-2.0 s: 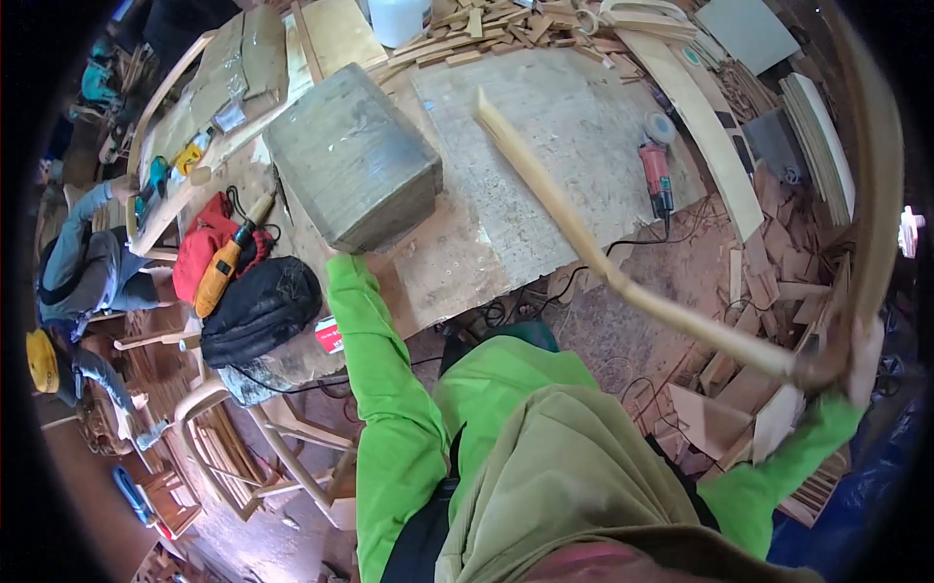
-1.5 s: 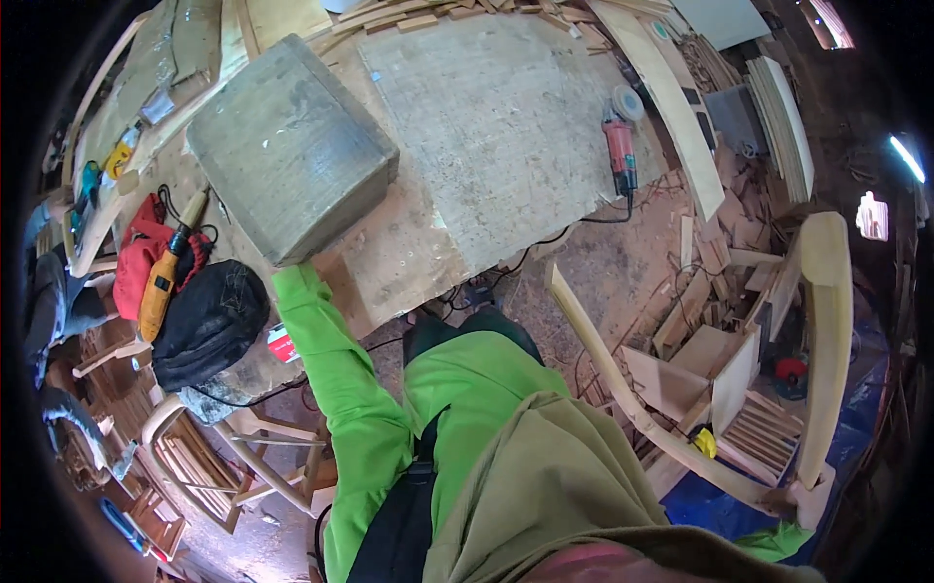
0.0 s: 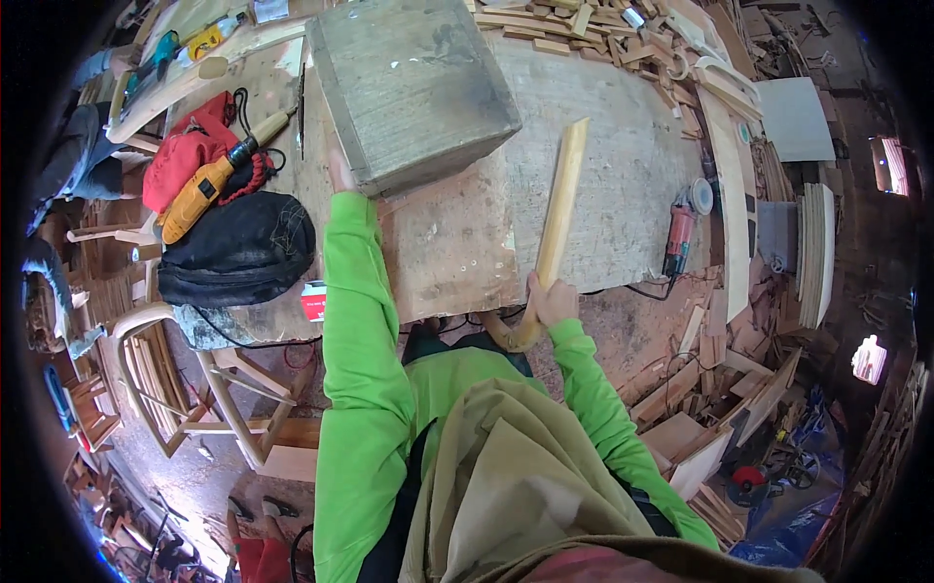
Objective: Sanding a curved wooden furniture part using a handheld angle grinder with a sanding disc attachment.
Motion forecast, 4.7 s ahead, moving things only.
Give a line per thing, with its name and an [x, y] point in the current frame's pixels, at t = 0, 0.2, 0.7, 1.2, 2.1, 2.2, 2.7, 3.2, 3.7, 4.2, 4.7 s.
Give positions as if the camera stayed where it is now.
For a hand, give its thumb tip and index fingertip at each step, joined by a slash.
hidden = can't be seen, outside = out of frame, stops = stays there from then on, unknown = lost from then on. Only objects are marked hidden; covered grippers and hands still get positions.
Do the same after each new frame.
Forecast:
curved wooden furniture part: [552, 248] [554, 234] [548, 222] [525, 221] [518, 222] [520, 212] [537, 208] [521, 217] stops
large grey box: [412, 90] [409, 91] [392, 92] [384, 100] stops
left hand: [332, 142]/[354, 129] [333, 141]/[354, 128] [310, 152]/[317, 141] [490, 314]/[484, 308] [519, 315]/[521, 299] [523, 312]/[520, 295] [536, 307]/[536, 287] [527, 319]/[515, 302] [524, 324]/[510, 307] [520, 319]/[504, 307] [516, 324]/[497, 313]
right hand: [532, 274]/[551, 290] [540, 248]/[559, 265] [551, 237]/[553, 240] [544, 235]/[538, 241] [565, 266]/[564, 258] [601, 256]/[602, 249] [713, 271]/[709, 255] [819, 430]/[826, 434] [822, 405]/[825, 416] [806, 416]/[815, 421] [794, 421]/[805, 421]

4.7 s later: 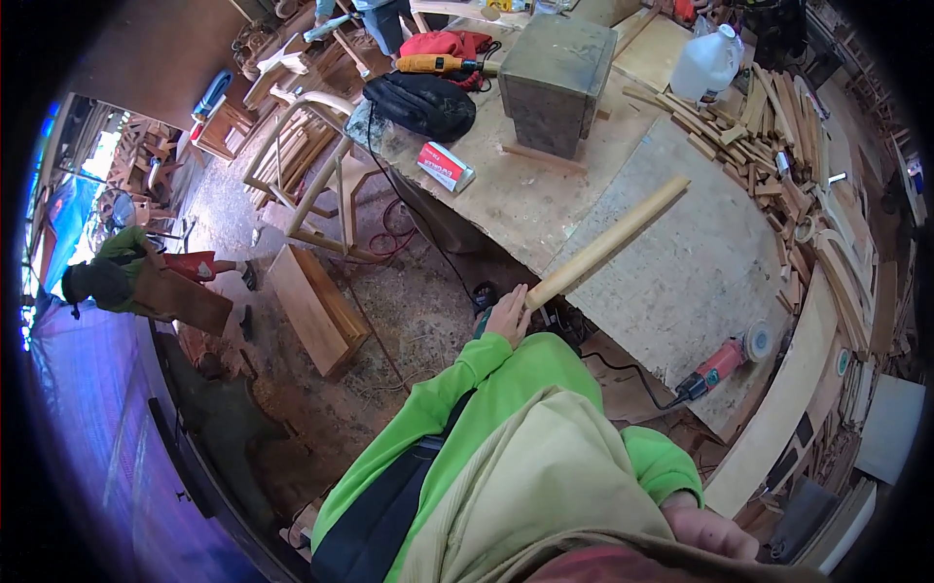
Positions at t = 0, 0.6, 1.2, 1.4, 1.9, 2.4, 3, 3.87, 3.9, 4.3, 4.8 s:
red angle grinder: [721, 364] [721, 364] [724, 363] [730, 359] [664, 388] [534, 553] [465, 541] [511, 536] [517, 533] [570, 513] [621, 438]
left hand: [528, 312]/[522, 284] [525, 312]/[522, 291] [491, 339]/[485, 324] [489, 356]/[481, 343] [556, 411]/[559, 388] [529, 529]/[547, 512] [507, 517]/[514, 487] [505, 485]/[519, 463] [509, 483]/[521, 463] [535, 471]/[541, 454] [577, 444]/[562, 445]
right hand: outside [687, 386]/[708, 402] [696, 360]/[719, 381] [702, 357]/[724, 371] [669, 388]/[649, 378] [585, 528]/[620, 466] [509, 521]/[529, 470] [538, 498]/[556, 451] [542, 497]/[562, 451] [578, 472]/[605, 438] [614, 429]/[628, 405]

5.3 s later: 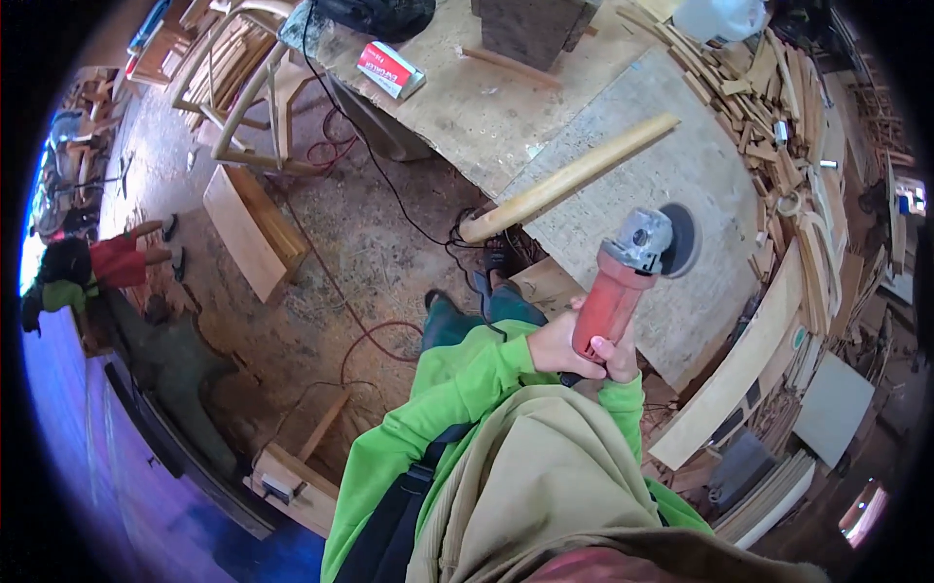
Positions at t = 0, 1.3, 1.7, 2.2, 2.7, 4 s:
red angle grinder: [616, 291] [544, 290] [552, 286] [560, 267] [604, 238] [590, 236]
left hand: [600, 376]/[623, 329] [573, 332]/[573, 304] [576, 334]/[568, 299] [492, 273]/[475, 246] [474, 243]/[467, 223] [479, 249]/[466, 229]
right hand: [596, 340]/[590, 296] [539, 348]/[580, 308] [544, 335]/[569, 300] [569, 312]/[583, 273] [600, 288]/[618, 249] [598, 286]/[607, 253]

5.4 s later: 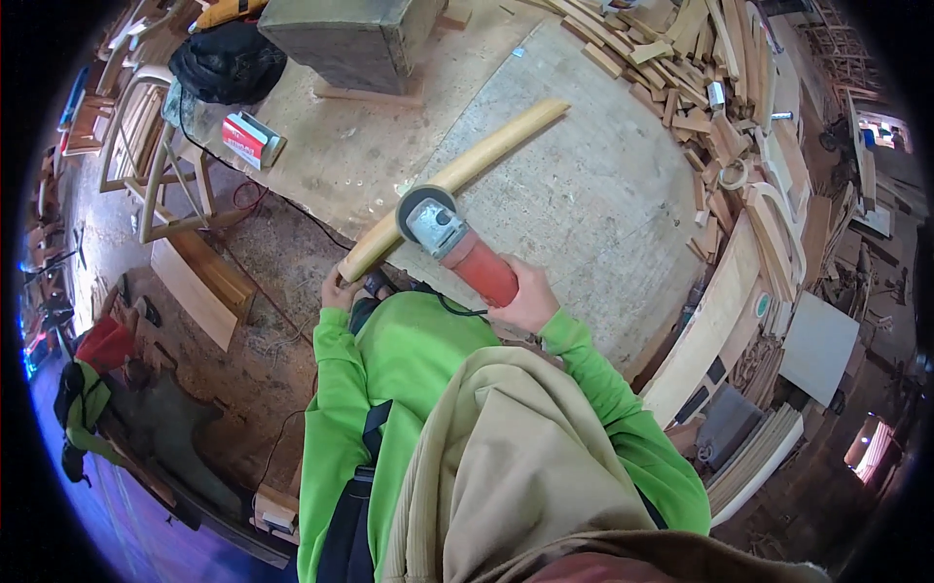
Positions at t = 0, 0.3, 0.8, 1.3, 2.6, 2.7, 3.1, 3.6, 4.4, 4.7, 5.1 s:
curved wooden furniture part: [450, 181] [440, 190] [434, 191] [434, 189] [435, 187] [450, 177] [444, 181] [450, 175] [444, 180] [442, 182] [448, 175]
red angle grinder: [470, 257] [561, 178] [503, 216] [539, 197] [457, 244] [431, 265] [428, 265] [421, 274] [397, 293] [482, 231] [405, 289]
left hand: [363, 281]/[351, 259] [362, 280]/[350, 256] [359, 281]/[346, 259] [359, 281]/[346, 258] [371, 271]/[357, 251] [372, 268]/[358, 248] [375, 264]/[358, 241] [380, 262]/[361, 238] [372, 266]/[356, 243] stops
right hand: [494, 300]/[500, 260] [547, 238]/[560, 210] [518, 268]/[525, 230] [538, 245]/[554, 215] [466, 304]/[474, 271] [449, 320]/[453, 286] [437, 326]/[445, 289] [428, 333]/[437, 297] [421, 334]/[427, 298] [474, 292]/[488, 264] [425, 335]/[431, 296]

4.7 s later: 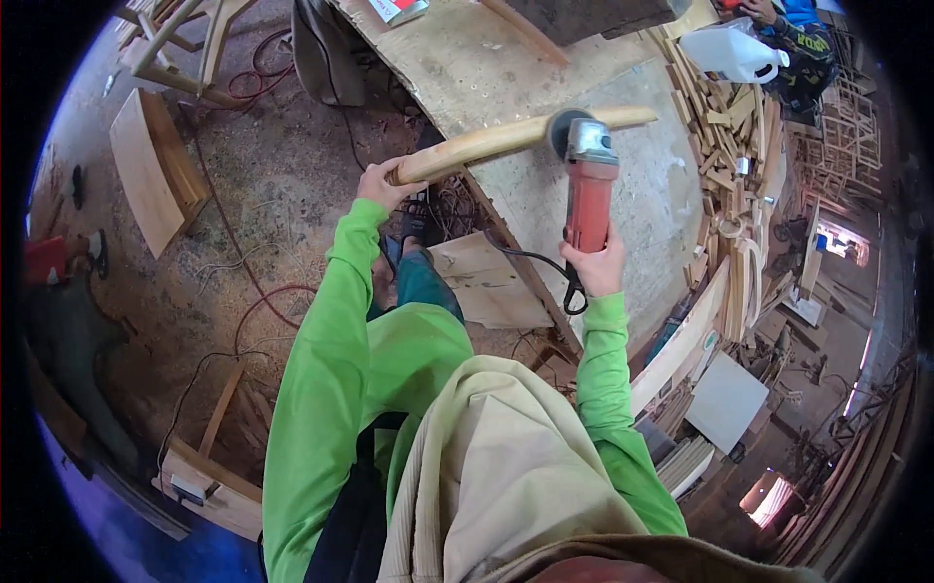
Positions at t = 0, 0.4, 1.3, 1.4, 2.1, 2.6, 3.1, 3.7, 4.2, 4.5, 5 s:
curved wooden furniture part: [505, 138] [513, 134] [525, 132] [514, 134] [494, 140] [511, 137] [495, 141] [490, 169] [522, 158] stops
red angle grinder: [590, 189] [497, 216] [501, 213] [483, 218] [539, 192] [513, 207] [637, 167] [560, 198] [532, 227] [545, 219] [523, 230]
left hand: [422, 188]/[406, 158] [412, 187]/[399, 158] [425, 185]/[409, 155] [425, 185]/[409, 154] [418, 187]/[404, 157] [396, 195]/[389, 166] [394, 196]/[389, 170] [407, 198]/[410, 175] [408, 198]/[412, 174] [414, 203]/[418, 178] [423, 201]/[422, 174]
right hand: [562, 242]/[579, 221] [504, 271]/[523, 232] [494, 275]/[520, 236] [490, 275]/[514, 237] [523, 258]/[544, 227] [532, 266]/[544, 226] [613, 210]/[625, 193] [559, 256]/[571, 229] [544, 281]/[556, 248] [548, 279]/[561, 242] [530, 292]/[545, 251]

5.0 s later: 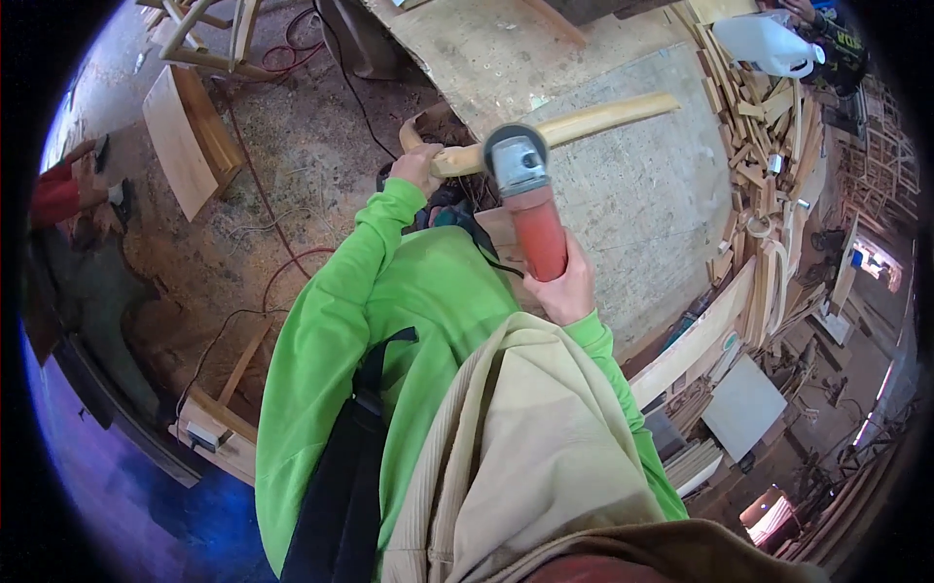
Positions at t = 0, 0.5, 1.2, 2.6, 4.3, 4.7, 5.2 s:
curved wooden furniture part: [549, 134] [546, 130] [540, 132] [523, 140] [524, 146] [546, 124] [565, 115]
red angle grinder: [531, 208] [529, 203] [504, 203] [602, 172] [674, 154] [701, 214] [676, 278]
left hand: [442, 174]/[442, 148] [441, 166]/[445, 143] [445, 170]/[446, 149] [420, 173]/[425, 149] [415, 183]/[420, 158] [473, 180]/[491, 151] [549, 130]/[569, 107]
right hand: [533, 269]/[552, 231] [521, 267]/[543, 230] [505, 262]/[529, 226] [601, 229]/[610, 202] [651, 195]/[662, 180] [670, 229]/[680, 225] [645, 288]/[650, 287]

